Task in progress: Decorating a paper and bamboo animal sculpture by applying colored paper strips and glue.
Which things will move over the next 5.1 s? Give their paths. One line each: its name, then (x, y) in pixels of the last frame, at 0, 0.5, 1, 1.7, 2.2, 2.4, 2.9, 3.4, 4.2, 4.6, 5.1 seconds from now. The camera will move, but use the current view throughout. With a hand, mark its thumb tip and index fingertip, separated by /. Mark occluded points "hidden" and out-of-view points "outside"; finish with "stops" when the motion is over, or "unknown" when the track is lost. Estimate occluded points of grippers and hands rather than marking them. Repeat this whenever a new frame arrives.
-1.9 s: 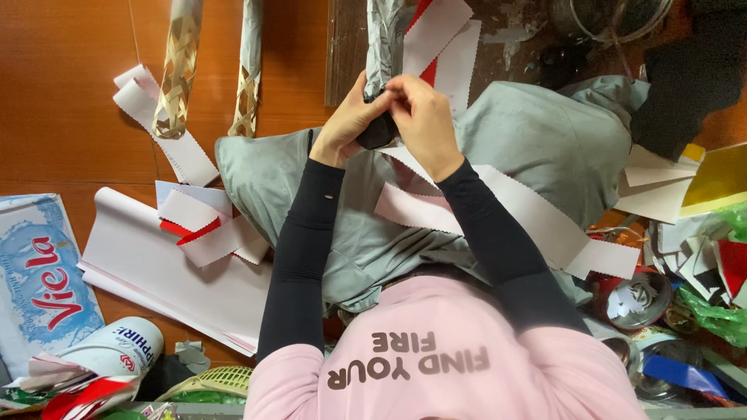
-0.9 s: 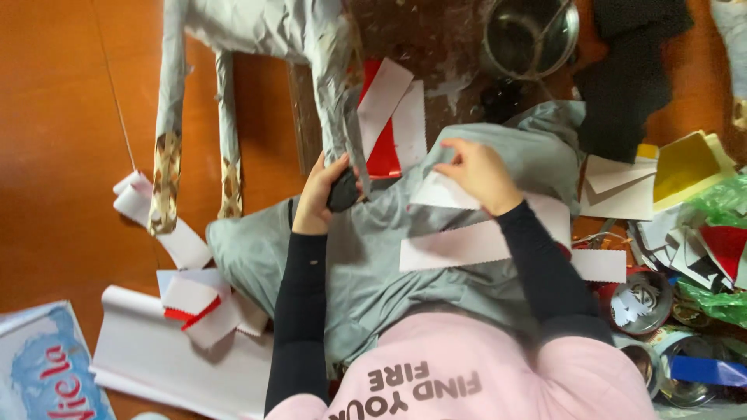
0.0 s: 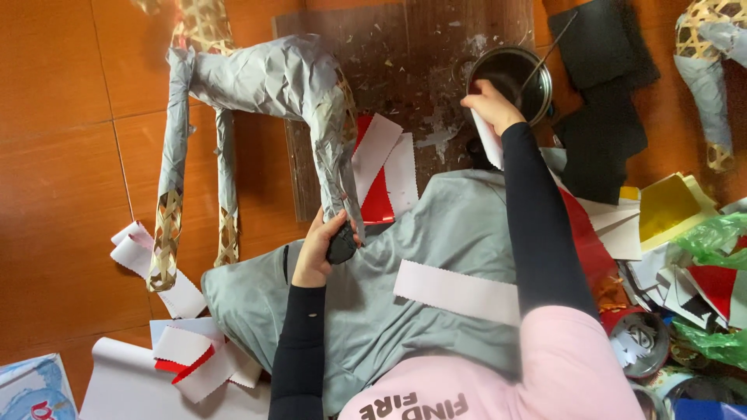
paper and bamboo animal sculpture: (278, 79) (271, 84) (331, 134) (338, 152) (339, 157) (338, 157) (339, 161) (312, 152) (331, 150) (328, 153) (299, 97)
black paper hoof cover: (341, 244) (343, 240) (344, 241) (349, 243) (349, 244) (347, 246) (338, 250) (326, 255) (351, 249) (340, 243) (348, 219)
long red and white paper strip: (493, 142) (508, 144) (420, 219) (418, 214) (427, 207) (426, 207) (429, 205) (413, 203) (430, 189) (406, 199) (400, 183)
left hand: (342, 210)/(344, 197) (343, 207)/(341, 204) (294, 205)/(319, 189) (317, 228)/(319, 222) (324, 226)/(326, 229) (327, 226)/(324, 222) (358, 223)/(338, 202) (330, 231)/(323, 213) (356, 228)/(334, 207) (315, 225)/(301, 211) (365, 266)/(353, 253)
right hand: (466, 101)/(476, 89) (483, 101)/(472, 99) (345, 233)/(326, 223) (378, 241)/(376, 262) (376, 213)/(371, 204) (376, 213)/(370, 203) (374, 213)/(367, 209) (335, 180)/(339, 166) (452, 216)/(453, 199) (378, 238)/(363, 243) (405, 195)/(401, 193)

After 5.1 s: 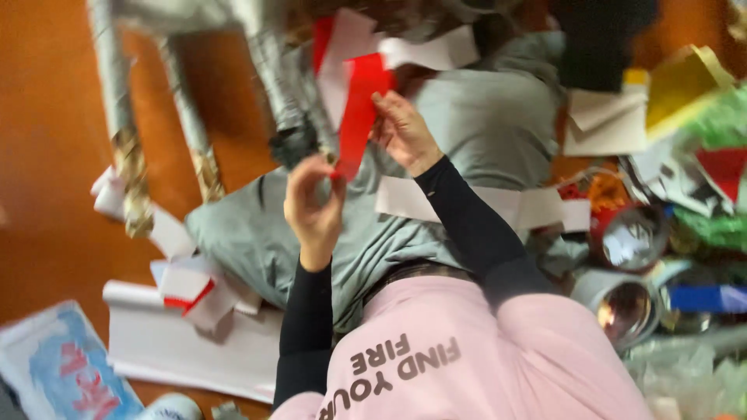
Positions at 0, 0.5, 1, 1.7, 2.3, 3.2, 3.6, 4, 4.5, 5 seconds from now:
long red and white paper strip: (368, 76) (416, 45) stops
green plastic bag: (712, 163) (712, 163) (712, 163) (712, 163) (712, 163) (736, 221) (730, 229) (734, 235) (727, 242) (701, 242)
left hand: (339, 178)/(321, 165) (473, 179)/(501, 152) (492, 186)/(512, 156) (391, 173)/(398, 164) (354, 179)/(360, 172) (452, 176)/(462, 168) (449, 164)/(459, 159) (449, 158)/(459, 153) stops
right hand: (381, 93)/(376, 91) (477, 184)/(513, 124) (519, 183)/(557, 153) outside (626, 341)/(614, 344) (725, 153)/(724, 162) (678, 83)/(677, 85) (706, 173)/(723, 162) (701, 173)/(713, 165) outside

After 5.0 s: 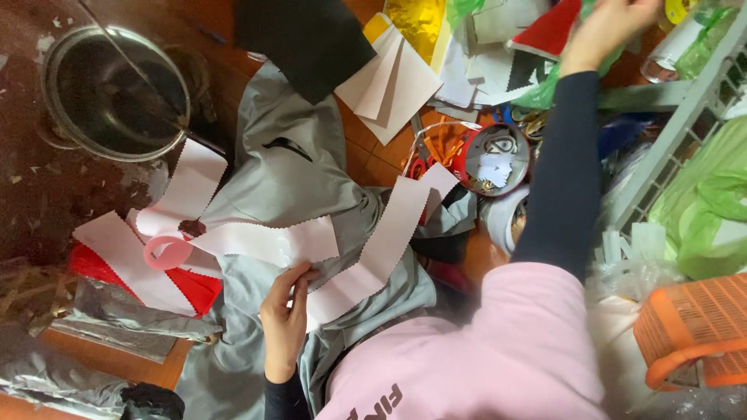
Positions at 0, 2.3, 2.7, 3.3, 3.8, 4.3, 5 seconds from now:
green plastic bag: (572, 64) hidden hidden (612, 45) (608, 54) stops
tangle of white and gold paper shreds: hidden hidden hidden hidden (571, 9) (425, 162) (393, 140)

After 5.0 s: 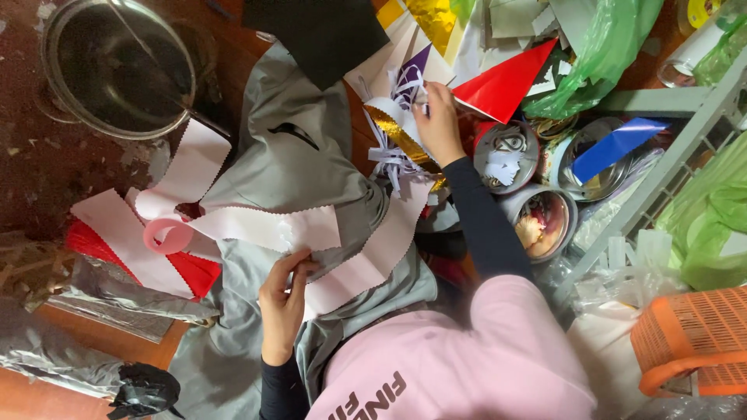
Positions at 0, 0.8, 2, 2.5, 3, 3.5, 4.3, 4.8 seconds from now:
purple paper scrap: (412, 72) (412, 84) (405, 62) (417, 57) (413, 66) (422, 72) (439, 85) (439, 85)
stack of cream paper sheets: (385, 61) (385, 61) (385, 61) (385, 61) (399, 51) (477, 24) (551, 59) (551, 59)
right hand: (415, 107)/(424, 82) (418, 91)/(414, 71) (386, 71)/(407, 66) (418, 44)/(426, 47) (426, 46)/(430, 30) (491, 24)/(505, 13) (450, 59)/(455, 41) unknown

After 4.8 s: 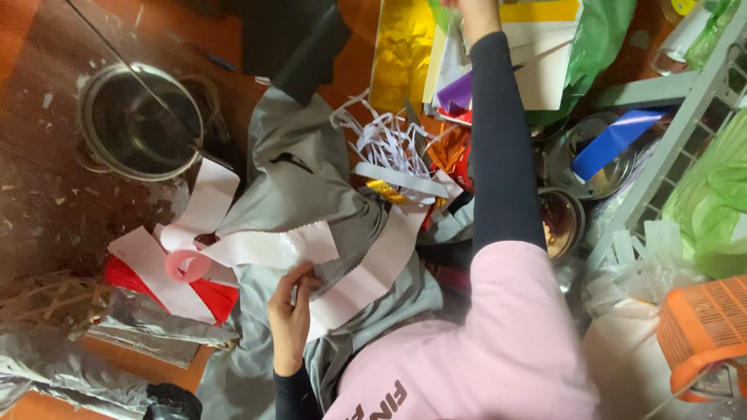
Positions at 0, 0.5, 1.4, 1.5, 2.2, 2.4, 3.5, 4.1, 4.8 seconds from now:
black paper hoof cover: (173, 402) (173, 402) (173, 402) (173, 402) (173, 402) (173, 402) (173, 402) (173, 402) (191, 355)
folded paper with green printed pattern: hidden hidden (466, 12) (474, 12) (467, 31) (424, 64) (254, 293) (228, 287) (248, 256)
left hand: (306, 282)/(309, 267) (305, 283)/(309, 271) (301, 284)/(306, 271) (301, 283)/(306, 270) (303, 296)/(304, 282) (306, 302)/(305, 289) (268, 354)/(251, 338) (248, 353)/(227, 355) (211, 360)/(202, 363)

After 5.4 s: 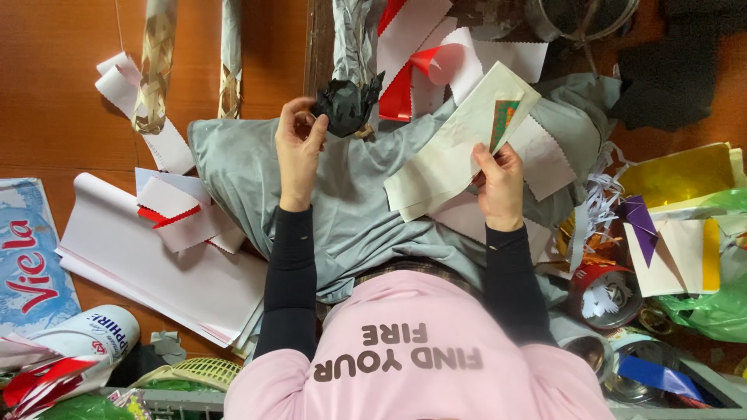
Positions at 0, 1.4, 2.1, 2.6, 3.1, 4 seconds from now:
black paper hoof cover: (347, 105) (382, 148) stops
folded paper with green printed pattern: (463, 142) (460, 127) (458, 120) (438, 123) (418, 120) (455, 158)
left hand: (325, 119)/(313, 99) (433, 184)/(430, 141) (425, 157)/(421, 135) (390, 140)/(393, 120) (358, 118)/(350, 91) (425, 135)/(434, 110)
right hand: (480, 145)/(478, 146) (458, 152)/(451, 153) (431, 159)/(424, 152) (447, 154)/(442, 154) (472, 131)/(464, 136) (486, 135)/(481, 124)

